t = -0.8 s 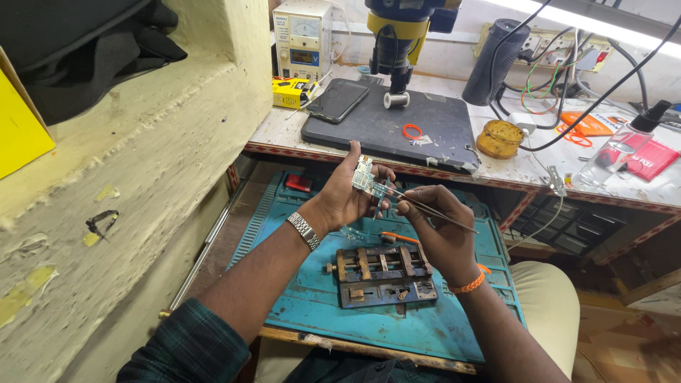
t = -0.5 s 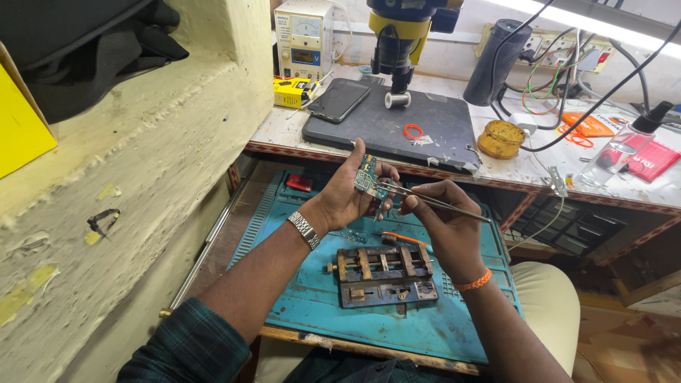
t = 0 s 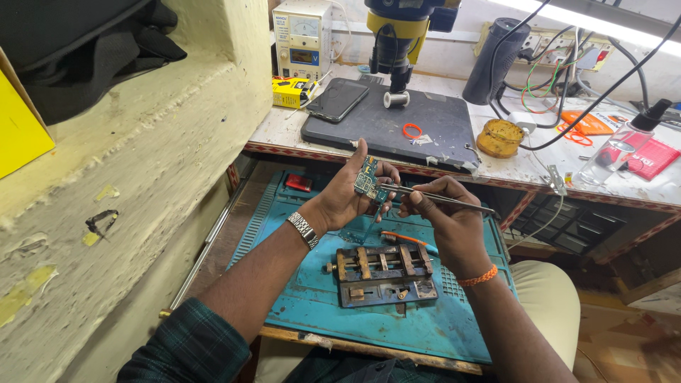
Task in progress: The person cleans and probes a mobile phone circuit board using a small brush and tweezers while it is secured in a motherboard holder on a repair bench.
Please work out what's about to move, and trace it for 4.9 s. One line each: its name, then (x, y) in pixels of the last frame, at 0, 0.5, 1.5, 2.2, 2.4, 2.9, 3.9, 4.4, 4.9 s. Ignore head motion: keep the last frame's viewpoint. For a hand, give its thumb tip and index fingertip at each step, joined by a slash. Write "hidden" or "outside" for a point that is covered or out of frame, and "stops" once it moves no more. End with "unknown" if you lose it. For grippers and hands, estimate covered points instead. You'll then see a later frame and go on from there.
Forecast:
metal tweezers: (437, 198) (437, 199) (435, 199) (407, 231) (392, 230) (436, 200) (437, 199) stops
left hand: (359, 139)/(396, 181) (356, 136)/(394, 177) (356, 138)/(393, 180) (351, 140)/(391, 176) (350, 146)/(390, 177) (352, 138)/(392, 176) (352, 136)/(394, 175) (354, 137)/(395, 178) (350, 135)/(390, 166)
right hand: (414, 196)/(415, 192) (415, 197)/(416, 192) (416, 195)/(416, 195) (389, 220)/(391, 213) (388, 238)/(382, 220) (414, 195)/(417, 192) (416, 195)/(418, 192) (414, 196)/(416, 193) (421, 190)/(422, 192)

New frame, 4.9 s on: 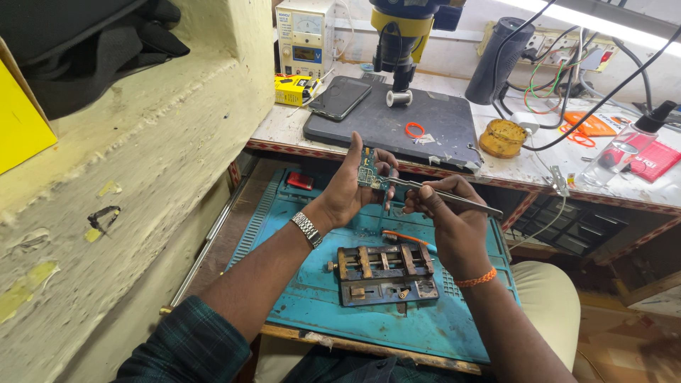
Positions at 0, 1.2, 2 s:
right hand: (424, 190)/(424, 192) (428, 187)/(428, 189) (413, 198)/(417, 197)

